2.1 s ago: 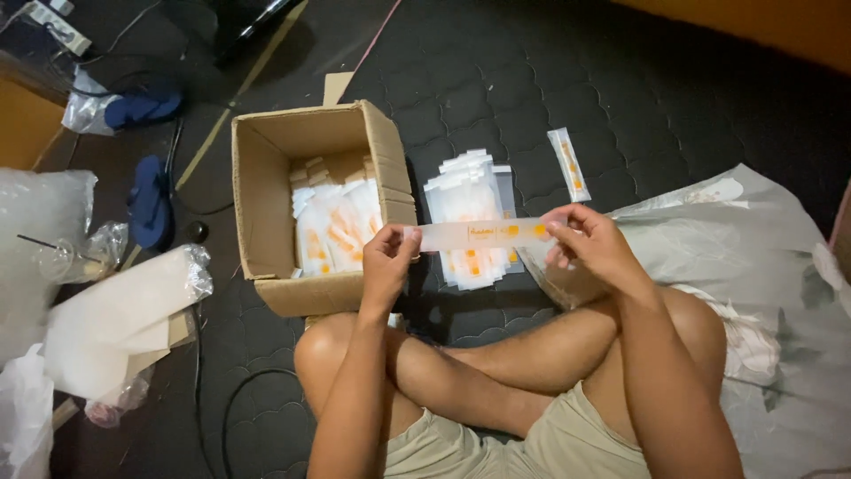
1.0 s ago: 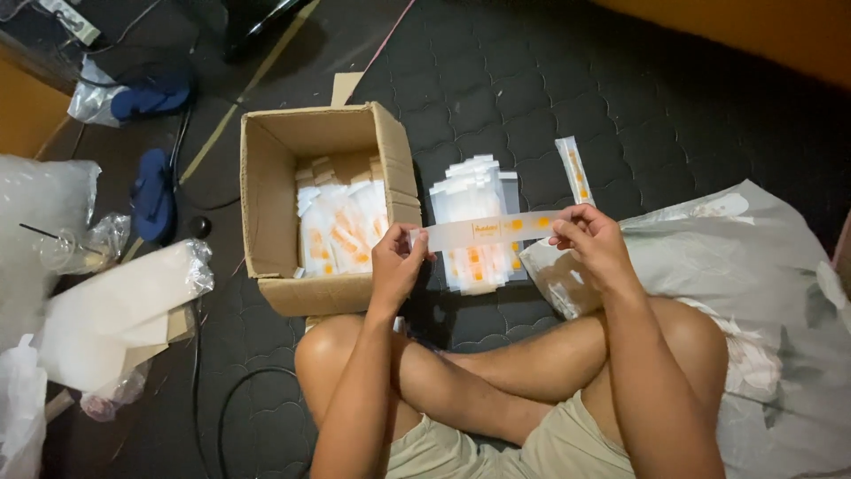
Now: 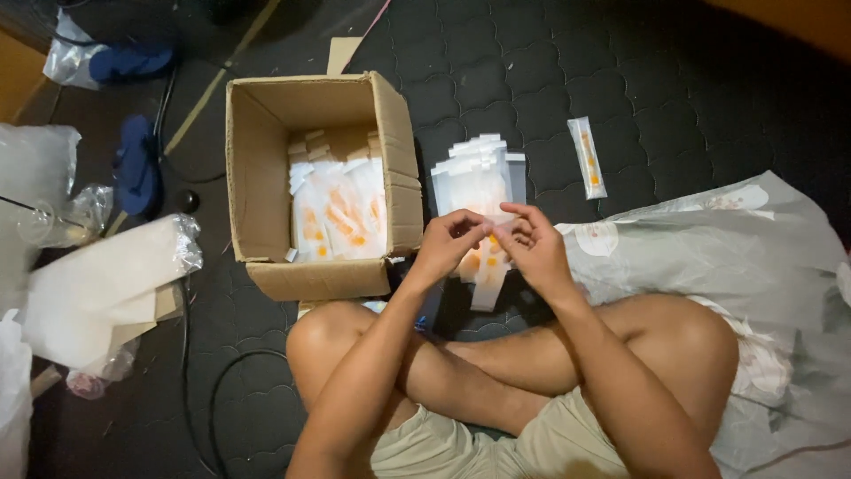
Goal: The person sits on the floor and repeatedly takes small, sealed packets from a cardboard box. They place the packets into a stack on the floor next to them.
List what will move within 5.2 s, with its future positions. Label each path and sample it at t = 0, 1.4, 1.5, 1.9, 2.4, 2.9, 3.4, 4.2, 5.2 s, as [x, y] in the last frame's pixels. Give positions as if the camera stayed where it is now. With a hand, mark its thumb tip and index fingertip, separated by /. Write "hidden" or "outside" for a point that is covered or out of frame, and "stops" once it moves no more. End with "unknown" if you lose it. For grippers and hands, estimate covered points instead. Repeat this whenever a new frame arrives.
translucent sleeve packet with orange print: [492, 261] [466, 246] [467, 246] [471, 232] [537, 245] [521, 235] [503, 227] [505, 227] [487, 272]
left hand: [491, 227]/[492, 223] [454, 184]/[454, 181] [454, 182]/[455, 181] [432, 180]/[436, 178] [471, 246]/[466, 242] [448, 247]/[446, 251] [436, 239]/[433, 237] [437, 238]/[434, 237] [482, 235]/[480, 238]
right hand: [496, 232]/[505, 204] [474, 293]/[479, 269] [474, 293]/[480, 270] [500, 269]/[503, 265] [515, 248]/[521, 249] [516, 240]/[522, 240] [542, 231]/[542, 232] [545, 232]/[547, 233] [490, 254]/[491, 247]

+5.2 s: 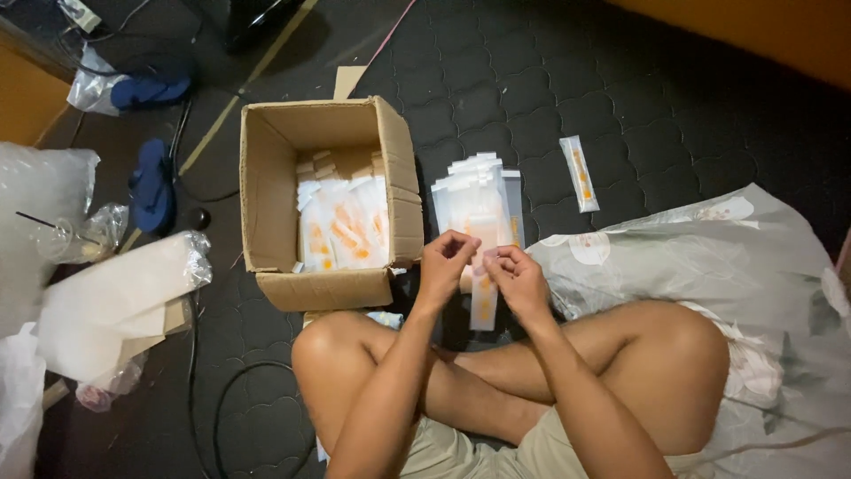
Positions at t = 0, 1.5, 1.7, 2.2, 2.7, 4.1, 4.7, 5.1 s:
translucent sleeve packet with orange print: [484, 277] [469, 246] [465, 245] [488, 250] [487, 269] [464, 259] [470, 256] [499, 247]
left hand: [479, 241]/[477, 244] [457, 190]/[455, 193] [452, 191]/[451, 195] [469, 250]/[469, 253] [481, 227]/[484, 222] [456, 197]/[454, 198] [445, 196]/[445, 192] [431, 240]/[430, 239]
right hand: [486, 260]/[487, 254] [473, 299]/[472, 291] [472, 301]/[468, 292] [490, 283]/[489, 280] [503, 248]/[487, 242] [477, 301]/[465, 305] [483, 298]/[485, 298] [544, 254]/[553, 252]

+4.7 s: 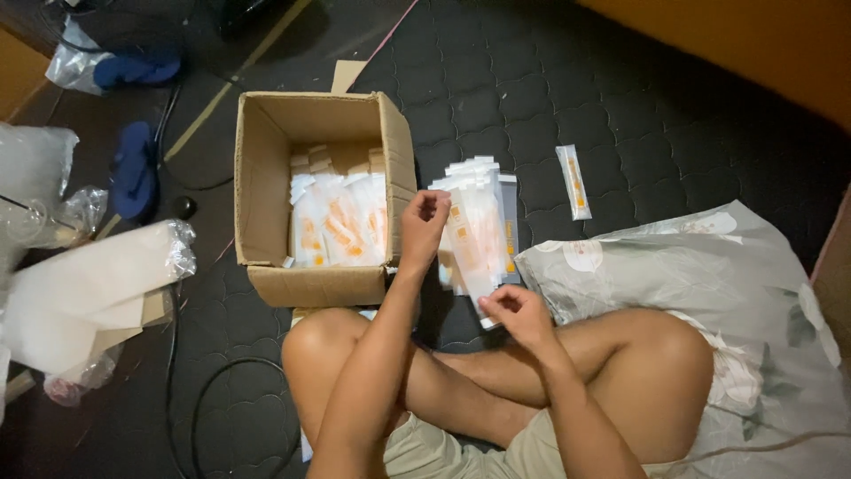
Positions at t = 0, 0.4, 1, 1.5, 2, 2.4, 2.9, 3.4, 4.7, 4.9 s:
translucent sleeve packet with orange print: [471, 259] [500, 251] [491, 269] [501, 253] [499, 253] [500, 253] [501, 252] [521, 271] [469, 254] [467, 254]
left hand: [449, 198]/[448, 194] [433, 242]/[432, 240] [457, 268]/[457, 267] [432, 253]/[430, 250] [430, 253]/[428, 250] [431, 253]/[429, 250] [432, 253]/[430, 251] [473, 293]/[475, 288] [460, 209]/[459, 212] [455, 209]/[455, 211]
right hand: [481, 301]/[483, 302] [544, 261]/[552, 258] [496, 264]/[495, 265] [529, 254]/[533, 254] [532, 255]/[534, 255] [533, 254]/[534, 253] [532, 255]/[534, 256] [532, 248]/[529, 247] [469, 314]/[465, 307] [469, 314]/[465, 307]

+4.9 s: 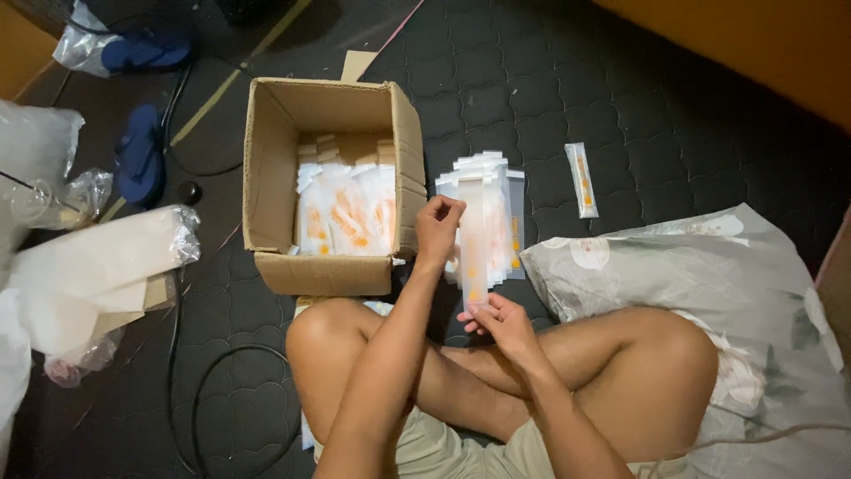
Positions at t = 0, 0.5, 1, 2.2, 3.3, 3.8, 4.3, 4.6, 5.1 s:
translucent sleeve packet with orange print: [473, 249] [474, 246] [476, 245] [491, 251] [486, 249] [486, 249] [524, 282] [508, 296] [479, 272]
left hand: [462, 204]/[462, 206] [462, 202]/[462, 206] [455, 197]/[456, 201] [443, 256]/[438, 257] [438, 251]/[442, 259] [439, 251]/[441, 257] [485, 301]/[484, 267] [504, 263]/[501, 256] [464, 211]/[462, 213]
right hand: [473, 309]/[469, 302] [475, 307]/[472, 301] [488, 297]/[485, 295] [541, 255]/[545, 256] [544, 255]/[547, 255] [545, 256]/[548, 255] [560, 250]/[563, 249] [513, 263]/[517, 255] [485, 278]/[491, 260]

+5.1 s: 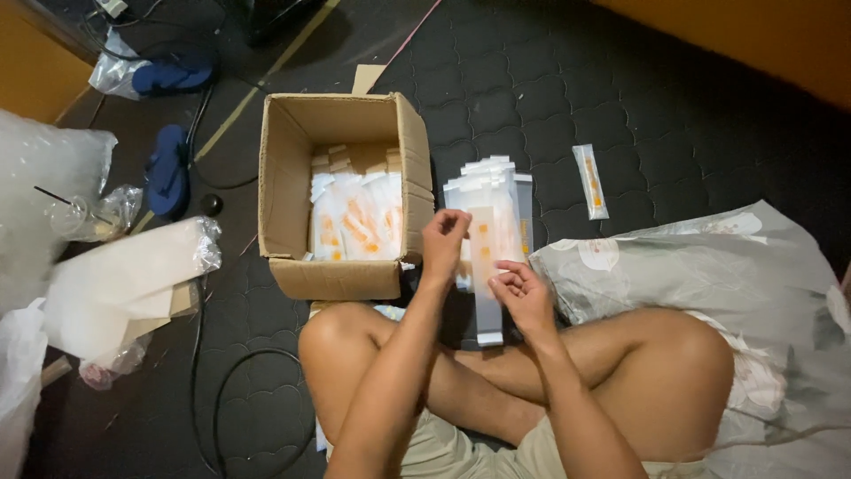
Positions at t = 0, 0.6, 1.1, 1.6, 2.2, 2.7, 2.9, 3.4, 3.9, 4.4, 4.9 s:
translucent sleeve packet with orange print: [485, 275] [481, 259] [481, 259] [484, 264] [509, 280] [506, 267] [499, 276] [479, 249] [478, 242] [477, 243] [467, 246]
left hand: [468, 215]/[467, 217] [465, 197]/[464, 197] [465, 197]/[463, 197] [470, 204]/[466, 205] [489, 287]/[483, 288] [503, 248]/[503, 244] [500, 242]/[498, 239] [471, 204]/[469, 204] [474, 205]/[471, 206] [466, 211]/[463, 214] [470, 217]/[459, 183]
right hand: [492, 282]/[498, 263] [491, 299]/[494, 281] [492, 298]/[494, 283] [494, 301]/[492, 296] [525, 269]/[515, 275] [526, 255]/[509, 250] [520, 258]/[504, 251] [497, 292]/[483, 289] [493, 293]/[479, 291] [478, 295]/[477, 284] [467, 301]/[468, 291]

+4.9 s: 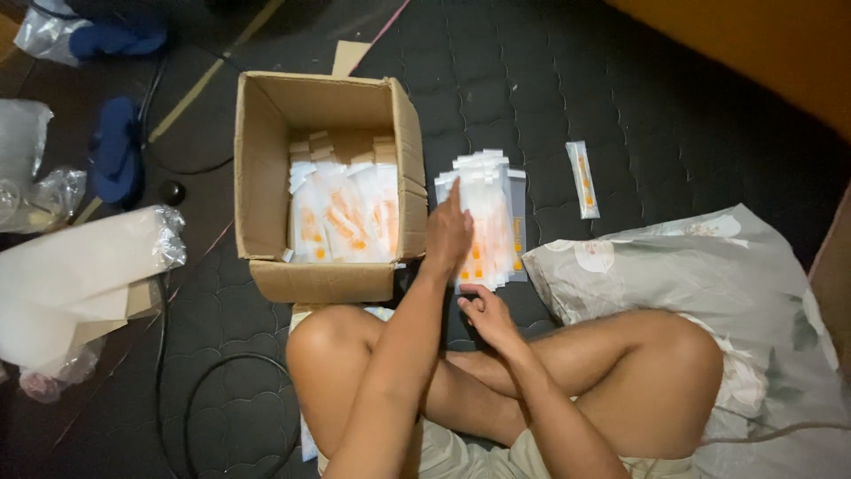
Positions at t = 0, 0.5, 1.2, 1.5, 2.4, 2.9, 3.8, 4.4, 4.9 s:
translucent sleeve packet with orange print: hidden hidden [335, 211] [338, 210] [354, 218] [463, 278] [489, 222] [501, 199] [507, 202]
left hand: [467, 215]/[457, 179] [442, 202]/[438, 186] [339, 228]/[329, 215] [338, 225]/[333, 218] [350, 223]/[353, 203] [450, 286]/[448, 278] [456, 203]/[459, 200] [438, 182]/[443, 178] [444, 186]/[448, 184]
right hand: [461, 301]/[461, 290] [450, 274]/[450, 268] [345, 240]/[343, 225] [347, 240]/[349, 229] [363, 221]/[371, 221] [486, 292]/[487, 284] [507, 219]/[506, 209] [563, 201]/[559, 191] [571, 210]/[566, 201]

